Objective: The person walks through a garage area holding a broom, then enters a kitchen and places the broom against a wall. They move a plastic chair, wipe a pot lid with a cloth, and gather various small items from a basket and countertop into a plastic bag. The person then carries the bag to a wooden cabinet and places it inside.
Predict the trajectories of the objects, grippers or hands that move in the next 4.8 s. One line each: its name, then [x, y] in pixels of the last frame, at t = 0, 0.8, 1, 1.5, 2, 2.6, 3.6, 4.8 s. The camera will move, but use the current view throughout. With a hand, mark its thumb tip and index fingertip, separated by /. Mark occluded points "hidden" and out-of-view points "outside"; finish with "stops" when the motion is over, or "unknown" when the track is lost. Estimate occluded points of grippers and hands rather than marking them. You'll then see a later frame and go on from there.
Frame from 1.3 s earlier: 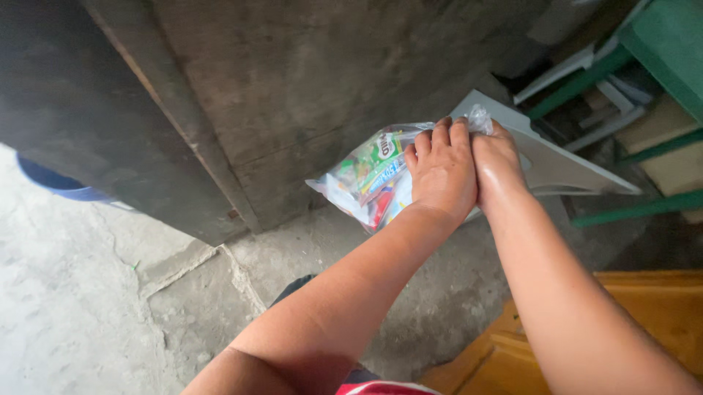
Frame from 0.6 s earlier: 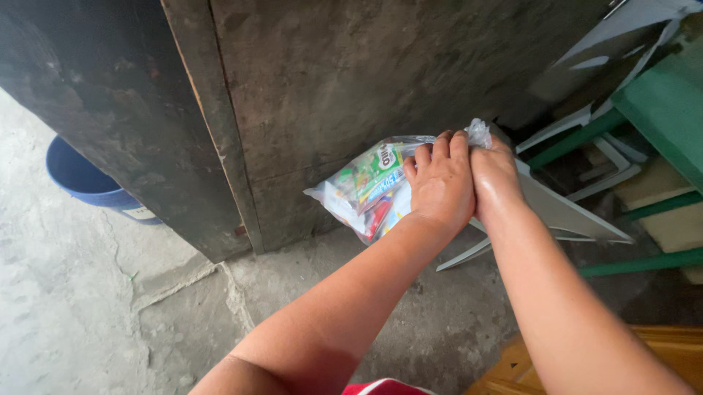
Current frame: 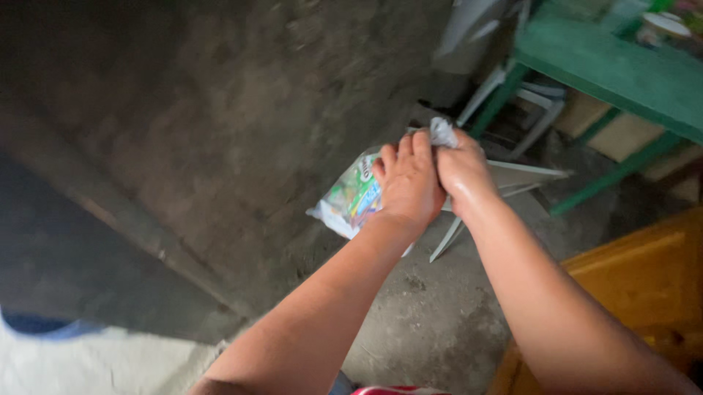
clear plastic bag of packets and a bottle: [360, 195] [473, 239] [461, 252] [443, 291] [444, 309] [445, 344] outside outside
left hand: [433, 176]/[423, 134] [527, 212]/[535, 192] [521, 235]/[527, 219] [522, 287]/[535, 256] [512, 293]/[536, 269] [534, 321]/[549, 287] [438, 379]/[437, 345] [316, 386]/[315, 355]
right hand: [431, 144]/[424, 137] [538, 180]/[551, 178] [536, 199]/[547, 204] [538, 241]/[548, 256] [525, 247]/[541, 255] [538, 311]/[551, 304] [488, 392]/[489, 383] outside/[328, 391]

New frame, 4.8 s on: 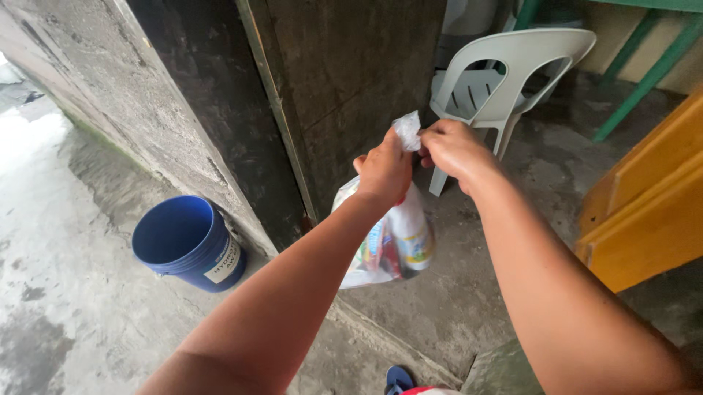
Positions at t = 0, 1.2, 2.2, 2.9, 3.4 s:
clear plastic bag of packets and a bottle: [387, 233] [19, 277] outside outside outside
left hand: [406, 152]/[401, 132] [36, 201]/[34, 186] outside outside outside
right hand: [420, 134]/[417, 144] outside outside outside outside

